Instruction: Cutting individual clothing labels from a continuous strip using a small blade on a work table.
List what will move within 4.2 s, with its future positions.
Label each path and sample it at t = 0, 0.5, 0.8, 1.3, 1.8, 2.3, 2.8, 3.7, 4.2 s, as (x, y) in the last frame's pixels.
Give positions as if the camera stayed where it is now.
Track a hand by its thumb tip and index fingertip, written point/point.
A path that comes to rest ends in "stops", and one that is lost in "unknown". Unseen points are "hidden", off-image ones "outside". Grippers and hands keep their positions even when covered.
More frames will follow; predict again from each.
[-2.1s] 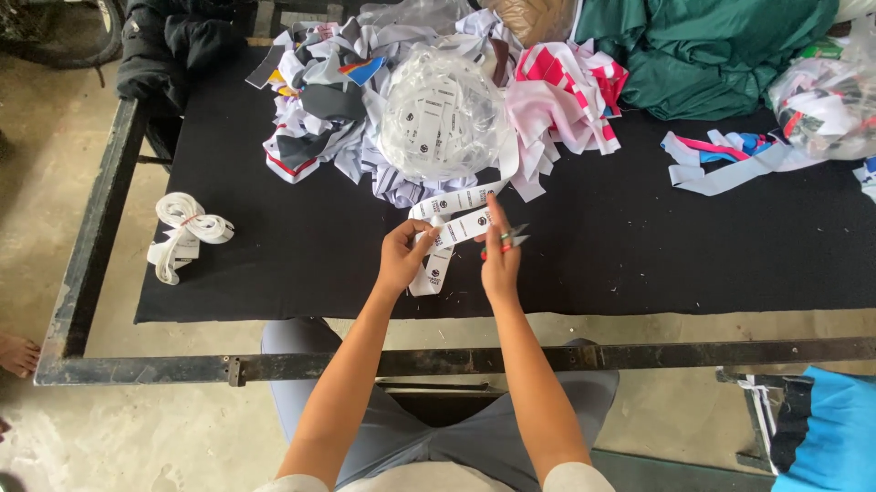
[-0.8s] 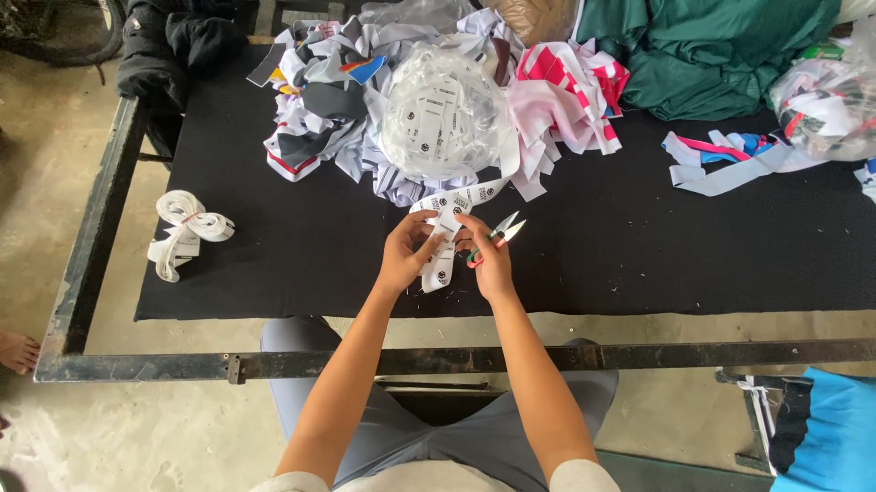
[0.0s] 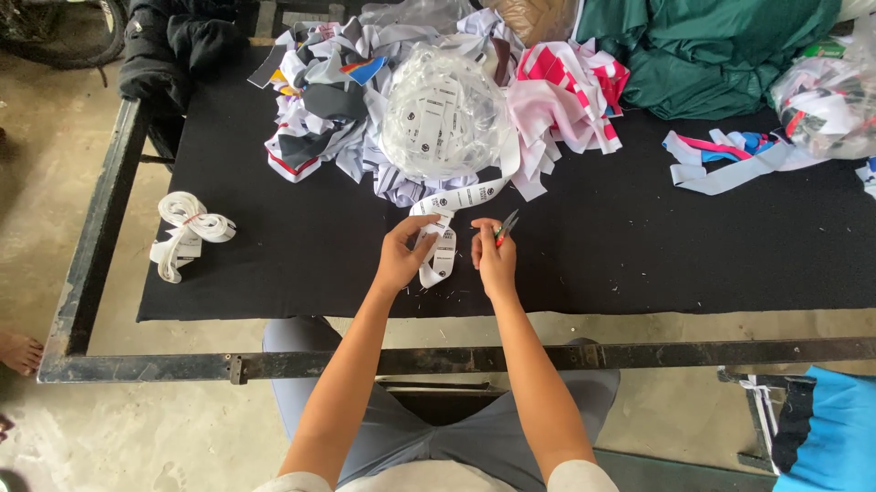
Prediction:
red and green thread snips: (504, 230) (490, 227) (493, 229) (502, 225) (492, 213) (468, 224) (467, 232) (457, 234) (457, 234)
left hand: (435, 236)/(439, 219) (420, 227)/(423, 218) (424, 228)/(427, 212) (427, 232)/(427, 218) (433, 234)/(431, 213) (438, 242)/(436, 210) (439, 244)/(434, 209) (449, 256)/(449, 220) (450, 255)/(450, 220)
right hand: (484, 225)/(472, 226) (476, 235)/(481, 232) (490, 223)/(482, 224) (492, 224)/(492, 218) (496, 222)/(483, 227) (477, 227)/(470, 230) (467, 229)/(469, 243) (461, 234)/(464, 248) (461, 233)/(465, 248)

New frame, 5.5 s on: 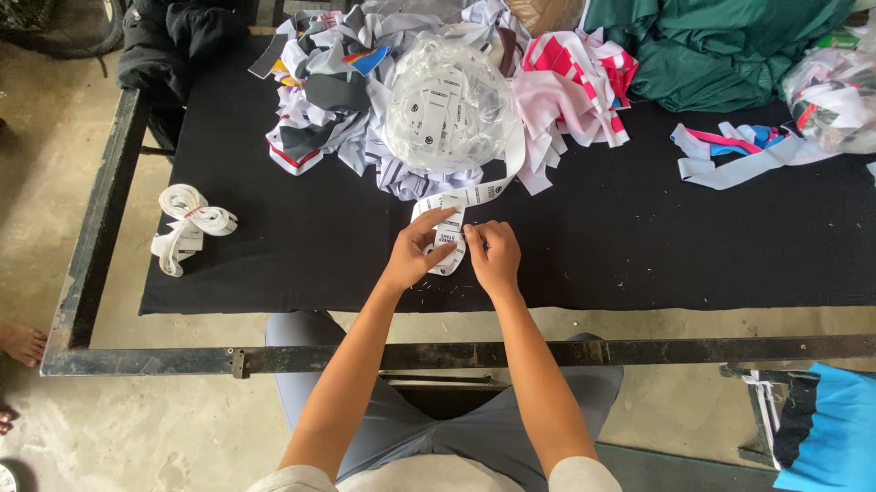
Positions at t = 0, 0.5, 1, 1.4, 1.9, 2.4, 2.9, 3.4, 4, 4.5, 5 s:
red and green thread snips: (461, 228) (463, 229) (463, 228) (460, 228) (460, 228) (459, 228) (458, 229) (457, 229) (471, 227) (497, 245) (504, 245)
left hand: (453, 249)/(453, 212) (451, 248)/(451, 211) (450, 248)/(451, 211) (452, 248)/(452, 211) (451, 248)/(451, 211) (451, 249)/(452, 212) (452, 249)/(452, 212) (453, 250)/(455, 214) (452, 247)/(450, 207) (453, 250)/(456, 222) (434, 239)/(438, 221)
right hand: (467, 225)/(471, 244) (467, 225)/(473, 243) (468, 224)/(474, 245) (464, 225)/(472, 245) (464, 225)/(472, 244) (462, 226)/(471, 243) (459, 226)/(470, 244) (457, 228)/(469, 245) (479, 219)/(475, 235) (457, 242)/(455, 207) (467, 233)/(472, 205)

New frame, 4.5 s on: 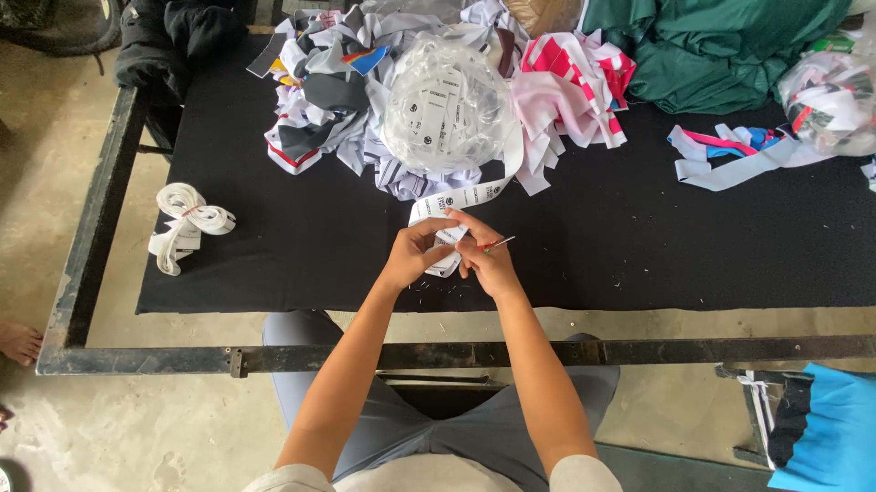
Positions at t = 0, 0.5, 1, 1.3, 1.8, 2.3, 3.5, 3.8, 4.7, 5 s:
white printed label strip: (446, 204) (447, 199) (451, 199) (438, 221) (436, 204) (439, 205) (440, 209) (453, 211) (449, 215) (440, 247)
red and green thread snips: (495, 245) (502, 245) (487, 249) (489, 221) (441, 115) (443, 150) (527, 241) stops
cut white clothing label: hidden (457, 217) (440, 216) (441, 192) (437, 112) (436, 102) hidden hidden hidden hidden
left hand: (452, 250)/(454, 222) (432, 239)/(437, 221) (415, 225)/(418, 209) (419, 218)/(406, 195) (429, 220)/(414, 197) (433, 223)/(419, 198) (445, 234)/(430, 206) (459, 248)/(427, 200) (348, 202)/(340, 185) (415, 249)/(395, 179)
right hand: (455, 242)/(453, 207) (465, 233)/(470, 205) (456, 238)/(458, 218) (460, 212)/(464, 190) (438, 128)/(442, 122) (434, 166)/(443, 136) (454, 243)/(465, 200) (454, 240)/(460, 222) (571, 218)/(574, 221) (495, 226)/(504, 221)

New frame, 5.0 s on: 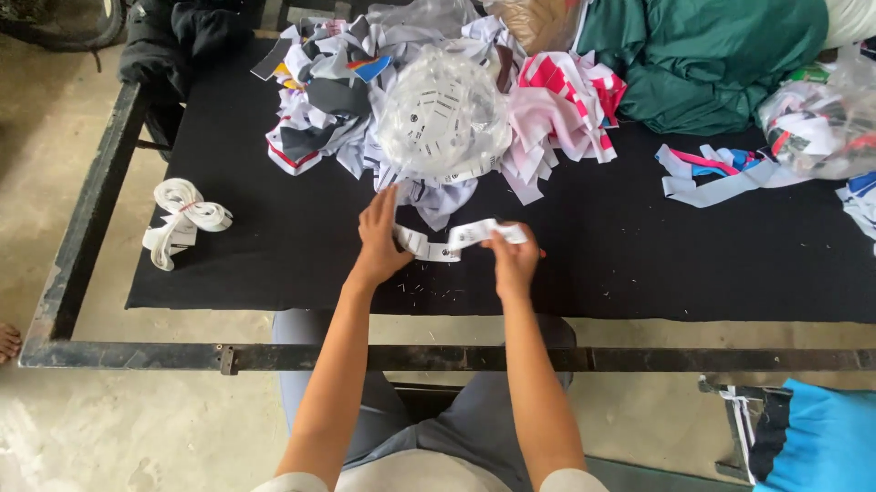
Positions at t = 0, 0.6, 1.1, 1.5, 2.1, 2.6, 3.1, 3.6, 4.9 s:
white printed label strip: (435, 250) (437, 247) (435, 236) (420, 238) (375, 246) (380, 246) (367, 242) (371, 234) (374, 241)
red and green thread snips: (539, 251) (539, 251) (539, 251) (539, 251) (539, 251) (539, 251) (507, 226) (504, 229) (477, 229)
left hand: (411, 252)/(394, 182) (450, 251)/(448, 245) (403, 211)/(400, 216) (400, 211)/(393, 207) (456, 251)/(452, 245) (458, 258)/(457, 231) (435, 233)/(435, 217) (431, 231)/(430, 210) (444, 244)/(443, 218)
right hand: (489, 232)/(498, 228) (459, 240)/(462, 242) (505, 225)/(504, 241) (495, 226)/(494, 239) (471, 233)/(469, 239) (476, 232)/(475, 232) (508, 244)/(518, 233) (504, 237)/(505, 230) (474, 232)/(474, 240)

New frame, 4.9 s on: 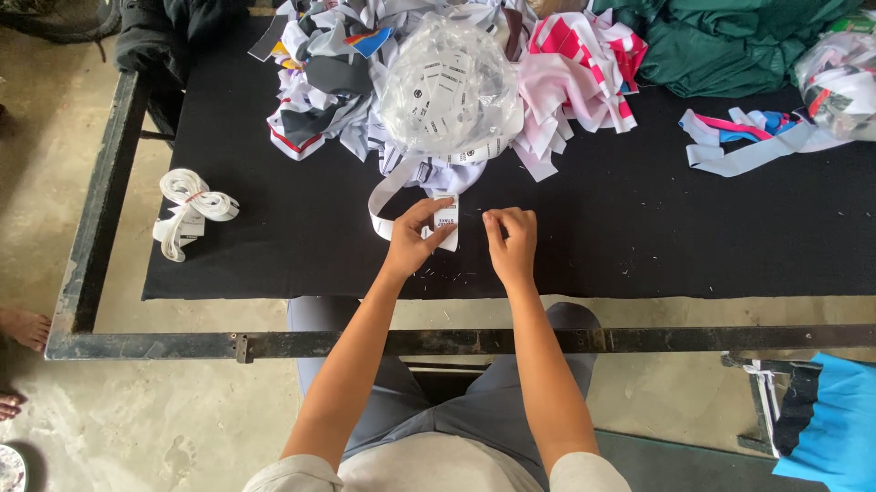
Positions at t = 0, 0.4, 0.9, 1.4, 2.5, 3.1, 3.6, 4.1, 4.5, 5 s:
red and green thread snips: (485, 213) (472, 220) (471, 222) (471, 222) (467, 222) (466, 221) (464, 223) (463, 224) (488, 222) (522, 220)
left hand: (454, 227)/(452, 199) (460, 234)/(460, 205) (459, 236)/(461, 207) (460, 237)/(462, 207) (461, 238)/(463, 207) (461, 237)/(463, 205) (461, 240)/(465, 209) (463, 241)/(466, 211) (457, 234)/(454, 201) (461, 237)/(464, 209)
right hand: (485, 213)/(486, 221) (473, 218)/(477, 225) (473, 218)/(476, 226) (472, 218)/(477, 227) (468, 219)/(474, 228) (467, 220)/(474, 228) (464, 221)/(472, 230) (463, 222)/(472, 230) (499, 207)/(501, 217) (457, 234)/(459, 205)

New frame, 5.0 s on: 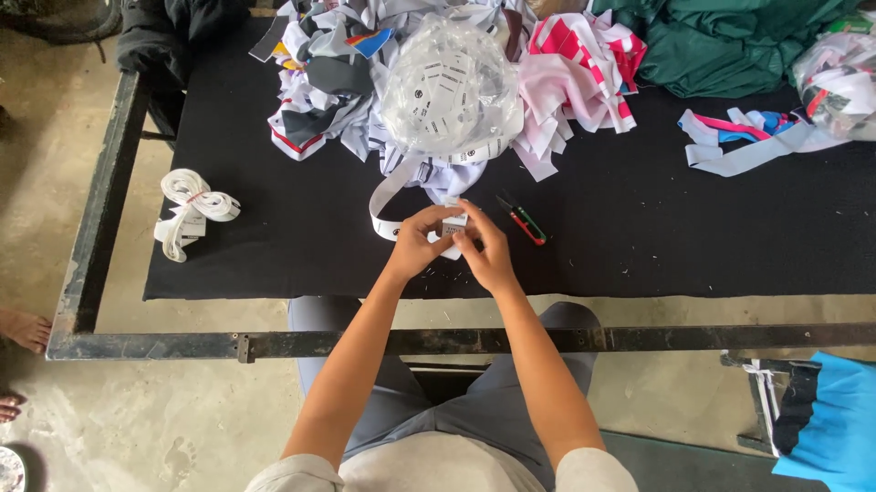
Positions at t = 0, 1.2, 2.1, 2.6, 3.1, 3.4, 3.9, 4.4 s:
white printed label strip: (385, 228) (379, 215) (378, 212) (382, 197) (380, 199) (378, 200) (380, 209) (382, 216)
cut white clothing label: hidden (456, 202) (460, 216) (489, 178) (443, 101) stops
left hand: (461, 236)/(464, 209) (441, 215)/(437, 199) (438, 210)/(438, 202) (427, 206)/(427, 196) (439, 212)/(438, 204) (442, 215)/(441, 205) (450, 216)/(429, 187) (452, 223)/(434, 190)
right hand: (457, 233)/(459, 204) (477, 220)/(478, 207) (473, 227)/(473, 223) (507, 196)/(509, 190) (460, 96)/(456, 93) (455, 91)/(460, 62) (471, 205)/(461, 203) (465, 220)/(464, 217)

